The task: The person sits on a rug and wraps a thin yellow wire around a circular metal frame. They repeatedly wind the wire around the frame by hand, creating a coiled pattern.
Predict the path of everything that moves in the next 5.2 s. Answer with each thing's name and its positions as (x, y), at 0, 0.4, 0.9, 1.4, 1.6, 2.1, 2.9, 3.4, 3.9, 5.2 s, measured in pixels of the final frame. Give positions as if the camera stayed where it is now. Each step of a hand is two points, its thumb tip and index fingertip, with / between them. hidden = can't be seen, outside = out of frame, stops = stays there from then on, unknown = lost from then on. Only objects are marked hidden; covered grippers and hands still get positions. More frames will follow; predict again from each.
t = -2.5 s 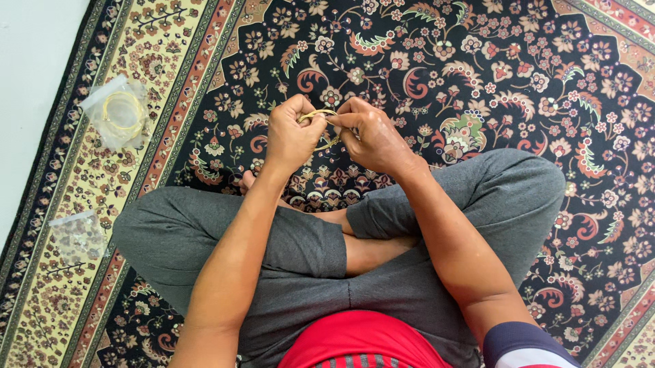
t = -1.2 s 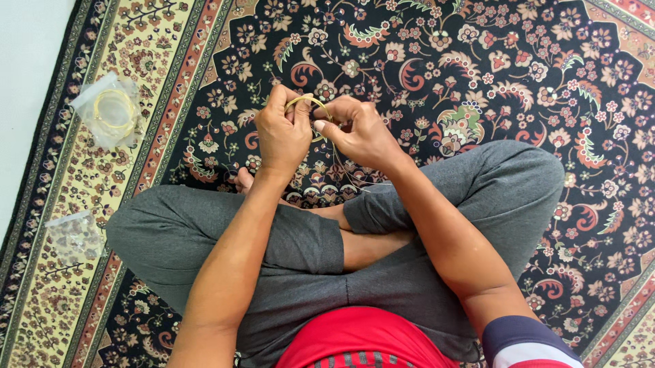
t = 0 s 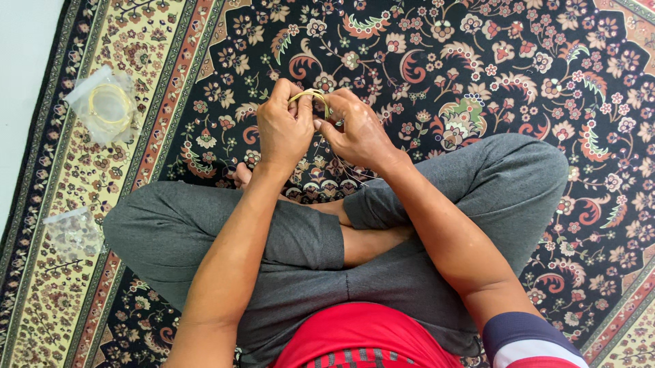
gold wire ring with loose wire ends: (308, 109) (308, 110) (310, 114) (311, 119) (311, 118) (317, 122) stops
left hand: (305, 96)/(304, 104) (307, 96)/(306, 105) (312, 95)/(306, 108) (311, 98)/(312, 107) (313, 94)/(311, 109) (325, 104)/(328, 109) (325, 102)/(327, 113) (324, 101)/(326, 112) (324, 102)/(326, 113) (328, 101)/(321, 118)
right hand: (319, 121)/(313, 101) (321, 126)/(321, 92) (328, 100)/(347, 64) (357, 87)/(369, 81) (356, 87)/(371, 87) (338, 103)/(334, 106) (336, 102)/(331, 107) (337, 101)/(332, 106) (337, 102)/(333, 108) (340, 101)/(332, 101)

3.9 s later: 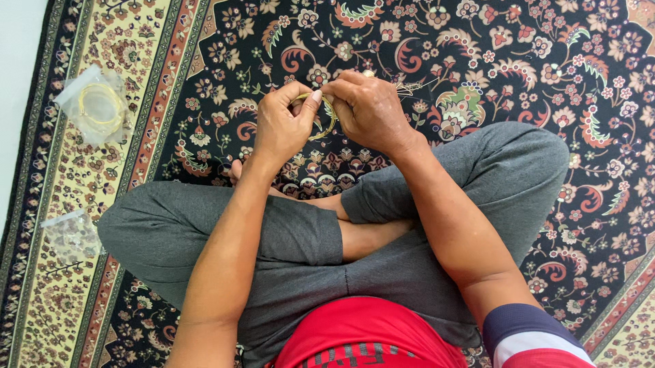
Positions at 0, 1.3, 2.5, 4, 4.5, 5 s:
gold wire ring with loose wire ends: (312, 117) (313, 116) (312, 118) (305, 108) stops
left hand: (317, 95)/(319, 106) (320, 94)/(314, 112) (320, 96)/(309, 116) (310, 90)/(310, 100) (290, 82)/(297, 93) (291, 81)/(300, 91)
right hand: (329, 95)/(326, 100) (333, 94)/(324, 93) (332, 96)/(324, 96) (332, 92)/(329, 96) (314, 101)/(311, 101) (317, 99)/(310, 93)

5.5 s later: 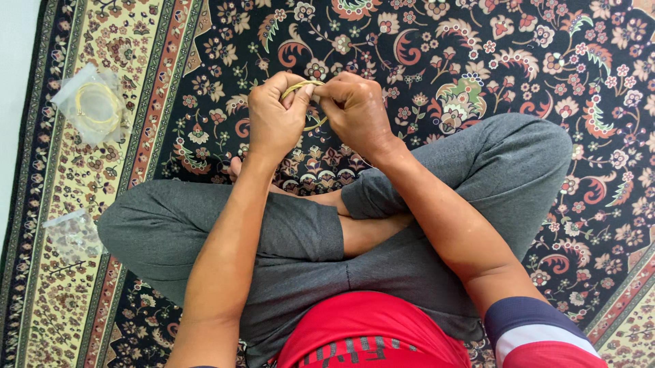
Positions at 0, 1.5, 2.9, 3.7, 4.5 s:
gold wire ring with loose wire ends: (305, 105) (300, 100) (288, 99) (308, 105) (301, 108)
left hand: (309, 84)/(311, 91) (307, 86)/(309, 83) (274, 81)/(283, 90) (317, 89)/(313, 86) (303, 94)/(302, 92)
right hand: (319, 92)/(312, 94) (320, 104)/(314, 76) (302, 104)/(303, 97) (320, 92)/(315, 95) (315, 99)/(314, 98)

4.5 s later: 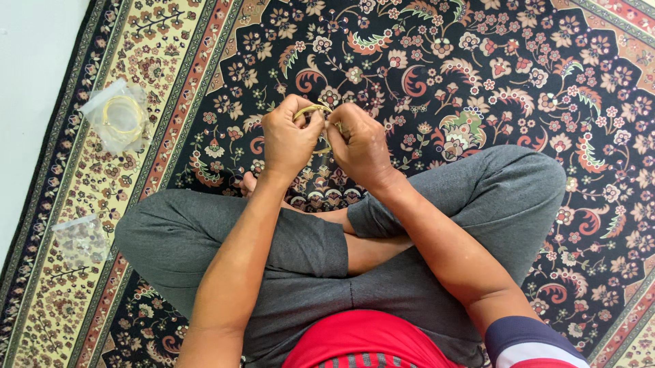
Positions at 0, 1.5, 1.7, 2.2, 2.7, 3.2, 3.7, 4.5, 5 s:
gold wire ring with loose wire ends: (315, 129) (314, 130) (315, 130) (319, 131) (318, 132) (316, 131) (315, 130) (323, 136) (329, 136)
left hand: (317, 117)/(317, 115) (321, 110)/(317, 119) (320, 109)/(317, 119) (324, 113)/(322, 121) (319, 112)/(317, 121) (315, 112)/(313, 120) (325, 106)/(313, 126) (334, 118)/(328, 124) (336, 122)/(336, 123)
right hand: (329, 122)/(329, 121) (339, 106)/(331, 95) (348, 97)/(340, 86) (336, 111)/(329, 92) (336, 113)/(325, 100) (335, 114)/(319, 103) (352, 102)/(345, 83) (342, 117)/(339, 119) (354, 117)/(345, 119)

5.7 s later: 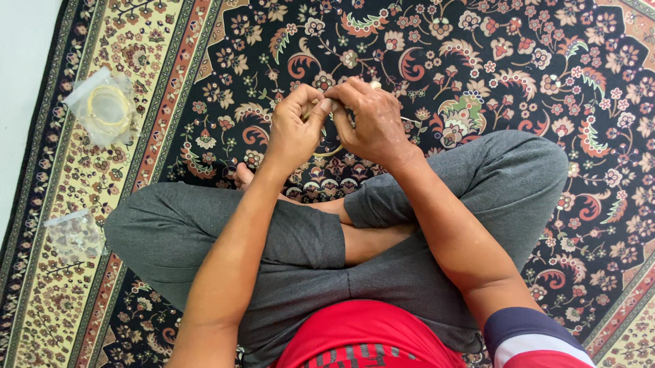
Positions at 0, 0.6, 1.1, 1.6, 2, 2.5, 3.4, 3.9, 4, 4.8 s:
gold wire ring with loose wire ends: (323, 128) (318, 119) (314, 115) (310, 115) (307, 113) (308, 113) (316, 117) stops
left hand: (327, 102)/(329, 105) (318, 97)/(312, 104) (313, 96)/(309, 101) (311, 92)/(307, 99) (303, 91)/(301, 97) (301, 91)/(301, 97) (320, 92)/(320, 99) (320, 97)/(322, 101) (321, 99)/(322, 101) (319, 101)/(317, 103)
right hand: (335, 103)/(328, 101) (331, 109)/(322, 106) (322, 120)/(321, 110) (317, 116)/(318, 109) (317, 114)/(316, 108) (316, 115)/(317, 105) (330, 94)/(327, 103) (329, 97)/(327, 108) (330, 98)/(328, 108) (327, 106)/(325, 109)

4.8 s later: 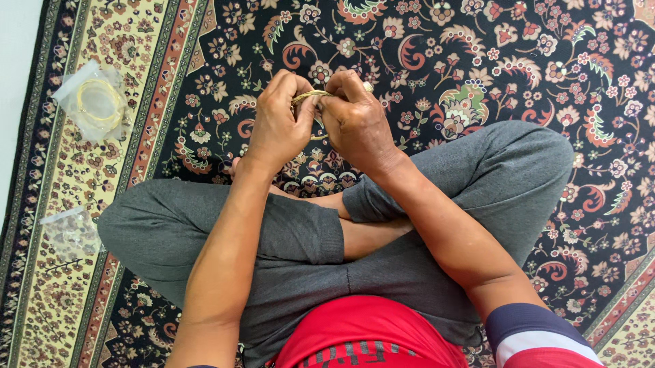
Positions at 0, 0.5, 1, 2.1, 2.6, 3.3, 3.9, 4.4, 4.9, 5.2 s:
gold wire ring with loose wire ends: (314, 114) (314, 116) (323, 127) (305, 107) (301, 100) (315, 112) (310, 109) (309, 111) (314, 116) (321, 119)
left hand: (314, 94)/(311, 95) (311, 95)/(305, 97) (326, 104)/(325, 105) (305, 87)/(303, 92) (291, 82)/(291, 88) (313, 84)/(313, 87) (302, 86)/(304, 88) (305, 94)/(303, 94) (317, 98)/(315, 105) (331, 106)/(328, 109)
right hand: (322, 99)/(321, 102) (336, 92)/(324, 76) (337, 109)/(330, 108) (340, 111)/(335, 108) (311, 105)/(315, 92) (327, 90)/(323, 95) (321, 97)/(319, 101) (318, 103)/(315, 105) (332, 92)/(313, 86) (338, 96)/(327, 107)

